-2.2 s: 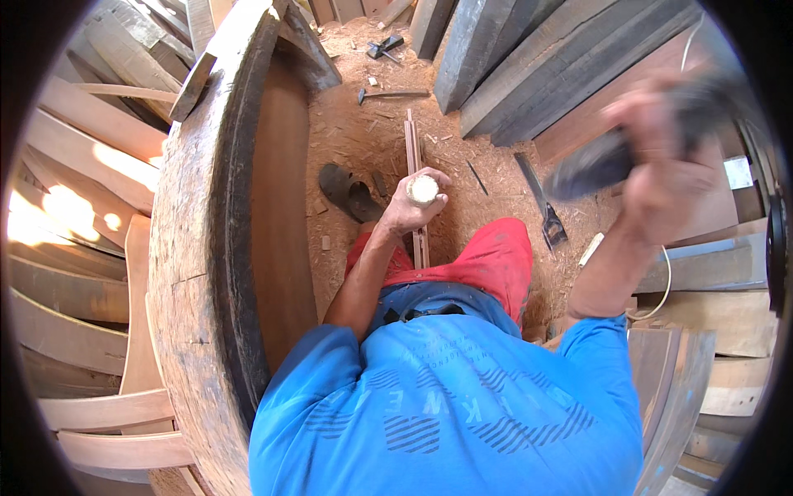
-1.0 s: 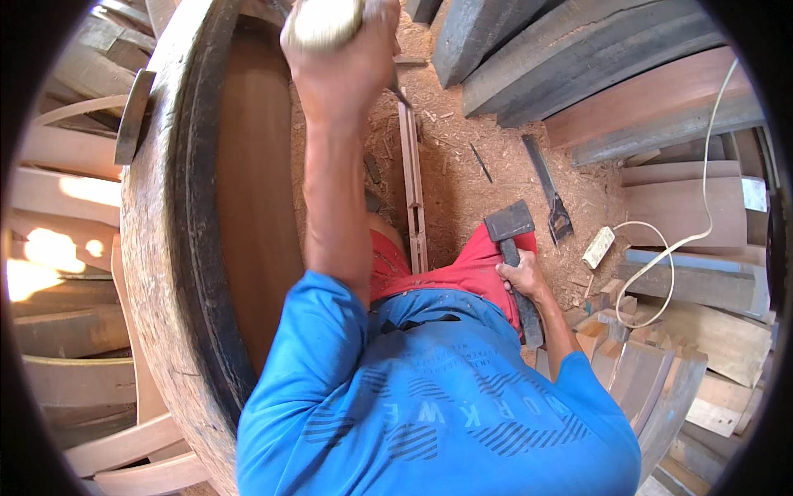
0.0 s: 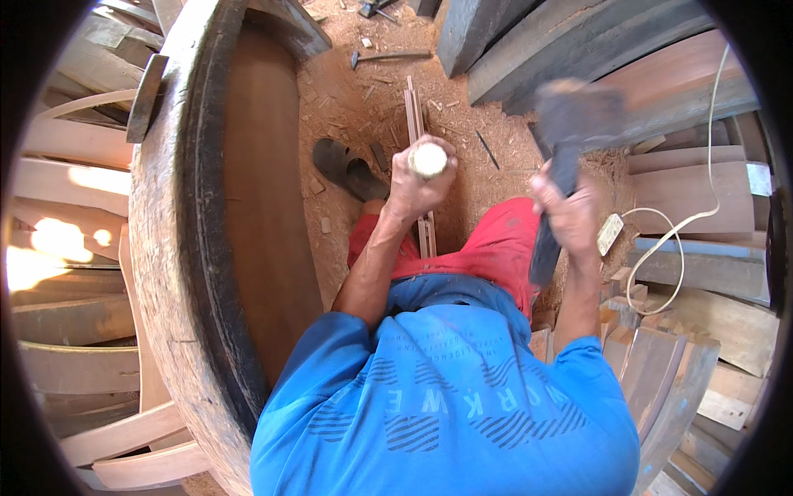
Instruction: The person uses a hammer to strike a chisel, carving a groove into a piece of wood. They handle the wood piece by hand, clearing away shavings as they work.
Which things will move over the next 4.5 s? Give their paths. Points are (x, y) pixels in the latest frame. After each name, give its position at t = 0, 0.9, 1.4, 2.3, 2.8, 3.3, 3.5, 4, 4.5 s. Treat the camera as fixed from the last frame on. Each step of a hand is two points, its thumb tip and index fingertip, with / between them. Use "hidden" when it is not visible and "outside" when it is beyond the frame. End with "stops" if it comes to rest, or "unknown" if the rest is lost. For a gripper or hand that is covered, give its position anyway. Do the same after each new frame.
wooden-handled chisel: (428, 162) (431, 189) (423, 127) (447, 277) (438, 193) (424, 118) (360, 63) (396, 141) (430, 168)
dark hatchet-style hammer: (566, 161) hidden (542, 219) (525, 239) (525, 238) (523, 233) (522, 231) (535, 187) (530, 121)
left hand: (452, 159)/(451, 155) (452, 191)/(464, 171) (446, 127)/(446, 119) (467, 292)/(478, 277) (467, 179)/(465, 176) (449, 113)/(438, 116) (383, 28)/(373, 28) (421, 128)/(415, 131) (455, 164)/(446, 166)

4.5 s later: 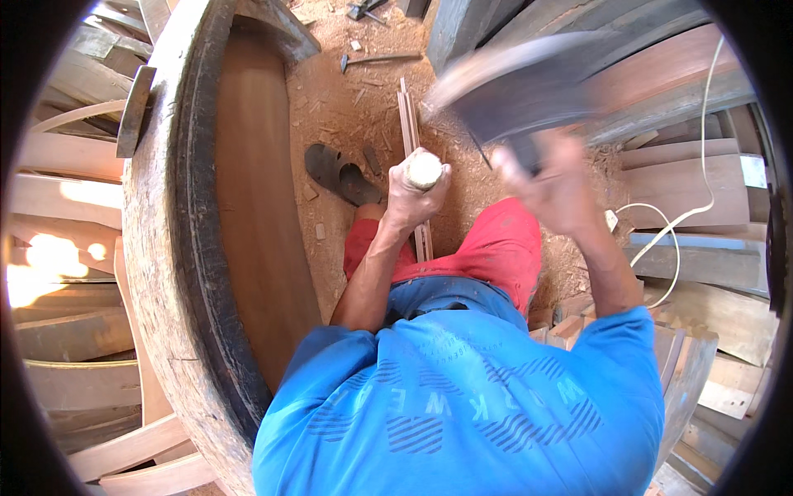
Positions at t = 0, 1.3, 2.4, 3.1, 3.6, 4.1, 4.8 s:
wooden-handled chisel: (423, 174) (437, 265) (360, 56) (394, 151) (428, 145) (426, 176) (408, 116)
dark hatchet-style hammer: (523, 124) (551, 244) (523, 211) (673, 214) (658, 149) (701, 108) (572, 190)
left hand: (447, 168)/(438, 171) (455, 251)/(460, 244) (415, 38)/(401, 46) (424, 140)/(419, 143) (455, 146)/(449, 148) (453, 172)/(453, 168) (427, 110)/(429, 108)
right hand: (504, 159)/(506, 135) (514, 244)/(526, 238) (492, 217)/(502, 223) (671, 231)/(684, 170) (722, 142)/(710, 123) unknown

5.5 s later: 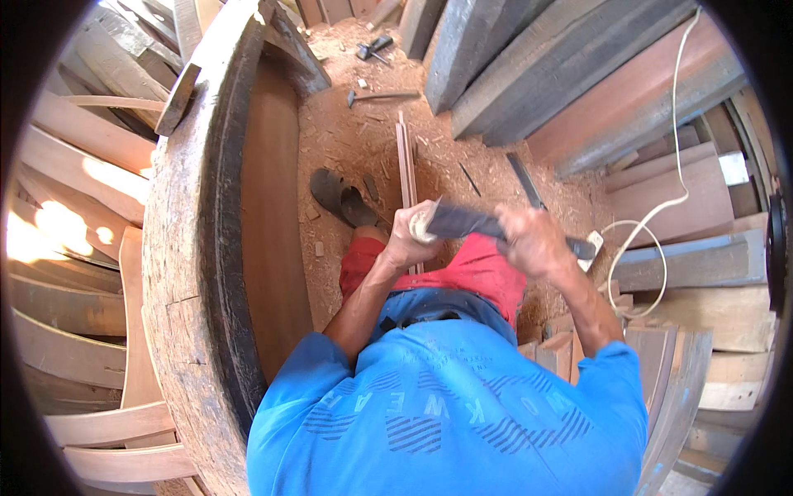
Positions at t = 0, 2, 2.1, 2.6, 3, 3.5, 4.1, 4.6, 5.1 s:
wooden-handled chisel: (421, 228) (438, 218) (438, 218) (438, 218) (438, 218) (417, 173) (421, 216) (402, 145) (404, 150)
dark hatchet-style hammer: (486, 226) (462, 268) (461, 267) (461, 263) (468, 250) (467, 251) (467, 251) (459, 269) (470, 215)
left hand: (447, 232)/(448, 219) (415, 218)/(392, 193) (415, 218)/(392, 193) (422, 215)/(395, 190) (414, 203)/(392, 180) (435, 192)/(433, 175) (449, 220)/(442, 213) (418, 137)/(403, 135) (425, 147)/(415, 147)
right hand: (503, 243)/(500, 227) (457, 271)/(467, 270) (457, 270)/(467, 270) (453, 267)/(464, 266) (453, 240)/(457, 230) (397, 170)/(397, 164) (459, 204)/(450, 194) (447, 265)/(452, 262) (461, 212)/(462, 207)

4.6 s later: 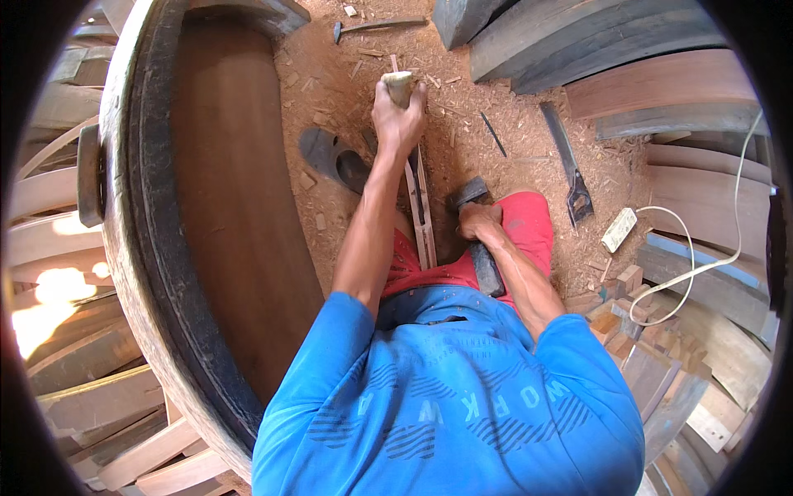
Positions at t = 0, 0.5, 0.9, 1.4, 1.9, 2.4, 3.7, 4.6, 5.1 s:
wooden-handled chisel: (401, 105) (402, 135) (362, 86) (376, 147) (411, 126) (424, 160) (418, 207) (425, 218) (414, 158)
dark hatchet-style hammer: (478, 229) (493, 196) (644, 160) (676, 214) (470, 108) (737, 198) hidden hidden (526, 240)
left hand: (423, 89)/(403, 86) (434, 122)/(419, 120) (432, 62)/(417, 64) (407, 126)/(401, 132) (437, 119)/(436, 120) (452, 152)/(452, 147) (457, 197)/(457, 192) (459, 193)/(455, 186) (445, 154)/(447, 146)
right hand: (464, 229)/(470, 222) (482, 199)/(483, 185) (603, 154)/(608, 118) (766, 252)/(752, 192) (509, 126)/(522, 106) (686, 91)/(676, 60) (736, 360)/(750, 310) unknown

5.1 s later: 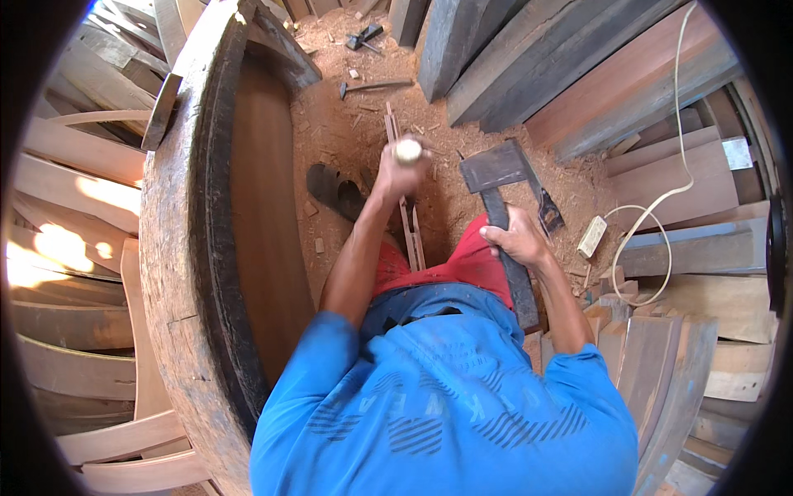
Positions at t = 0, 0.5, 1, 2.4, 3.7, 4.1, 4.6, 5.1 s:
wooden-handled chisel: (408, 156) (412, 202) (416, 233) (423, 178) (424, 223) (426, 237) (437, 292) (424, 209)
dark hatchet-style hammer: (498, 211) (443, 217) (443, 217) (443, 217) (507, 113) (455, 206) (457, 236) (469, 277)
left hand: (431, 158)/(431, 152) (434, 204)/(433, 195) (430, 219)/(426, 201) (447, 180)/(445, 175) (439, 238)/(425, 208) (408, 248)/(351, 214) (441, 258)/(439, 239) (442, 263)/(437, 240)
right hand: (483, 229)/(491, 231) (419, 178)/(414, 148) (397, 237)/(395, 232) (440, 234)/(442, 228) (484, 115)/(477, 108) (468, 203)/(462, 188) (471, 202)/(467, 194) (480, 267)/(480, 253)

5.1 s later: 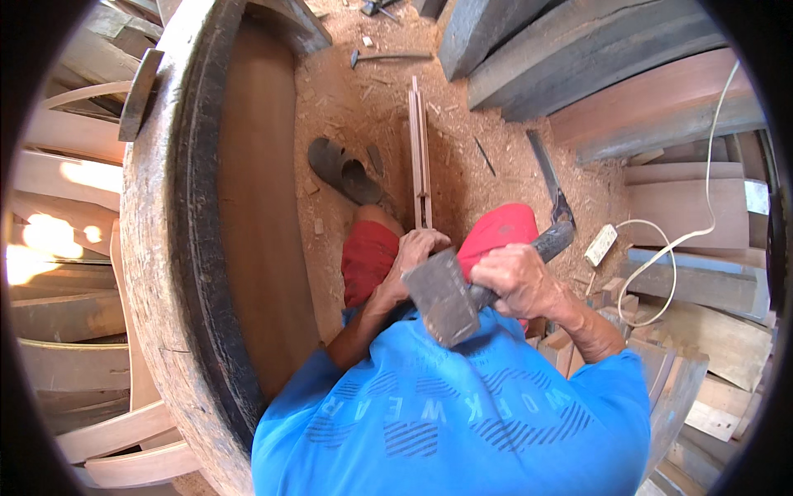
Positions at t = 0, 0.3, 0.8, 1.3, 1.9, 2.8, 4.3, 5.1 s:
wooden-handled chisel: (435, 208) (429, 151) (427, 149) (416, 133) (390, 106) (411, 145) (423, 150) (431, 183)
dark hatchet-style hammer: (477, 288) (560, 210) (547, 212) (543, 203) (545, 213) (643, 142) (626, 68) (497, 186)
left hand: (449, 266)/(446, 241) (456, 145)/(441, 134) (452, 144)/(442, 146) (430, 102)/(409, 102) (421, 87)/(415, 93) (438, 137)/(433, 141) (452, 146)/(451, 145) (460, 194)/(456, 187)
right hand: (492, 283)/(494, 271) (520, 215)/(528, 212) (517, 212)/(527, 211) (514, 206)/(524, 200) (523, 219)/(527, 212) (599, 138)/(623, 118) (589, 38)/(599, 31) (515, 207)/(517, 184)

